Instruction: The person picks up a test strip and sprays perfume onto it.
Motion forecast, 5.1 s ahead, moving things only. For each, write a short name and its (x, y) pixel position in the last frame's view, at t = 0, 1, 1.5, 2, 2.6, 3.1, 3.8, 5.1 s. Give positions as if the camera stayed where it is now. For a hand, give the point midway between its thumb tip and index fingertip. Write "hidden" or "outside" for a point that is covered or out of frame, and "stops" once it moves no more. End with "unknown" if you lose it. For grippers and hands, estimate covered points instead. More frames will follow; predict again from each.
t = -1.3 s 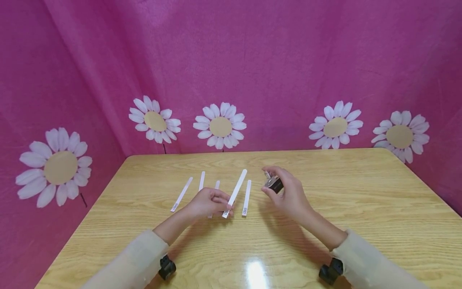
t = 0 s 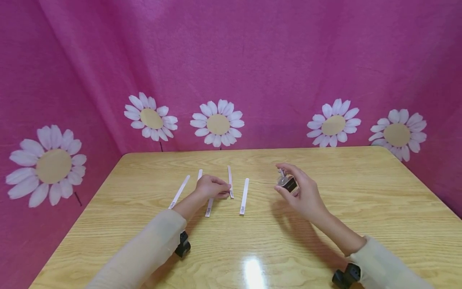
small glass perfume bottle with black label: (287, 183) (291, 185) (291, 187) (293, 187) (297, 190) (291, 187) (279, 178) (271, 177)
white paper test strip: (245, 196) (245, 196) (245, 195) (255, 200) (258, 204) (250, 189) (249, 182) (242, 181)
left hand: (233, 184) (239, 198) (247, 204) (246, 206) (245, 205) (243, 194) stops
right hand: (277, 175) (280, 177) (280, 179) (283, 180) (286, 183) (281, 179) (270, 172) (261, 171)

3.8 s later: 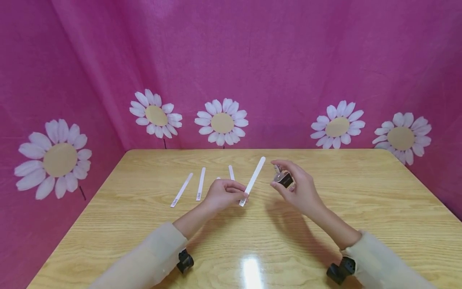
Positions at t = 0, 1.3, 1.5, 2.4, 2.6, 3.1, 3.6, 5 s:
small glass perfume bottle with black label: (283, 178) (274, 176) (274, 176) (278, 178) (279, 179) (281, 179) (283, 186) (297, 188)
white paper test strip: (253, 181) (246, 180) (247, 182) (249, 183) (249, 183) (250, 184) (248, 183) (247, 190)
right hand: (274, 172) (265, 170) (264, 170) (269, 170) (269, 171) (272, 171) (275, 179) (293, 181)

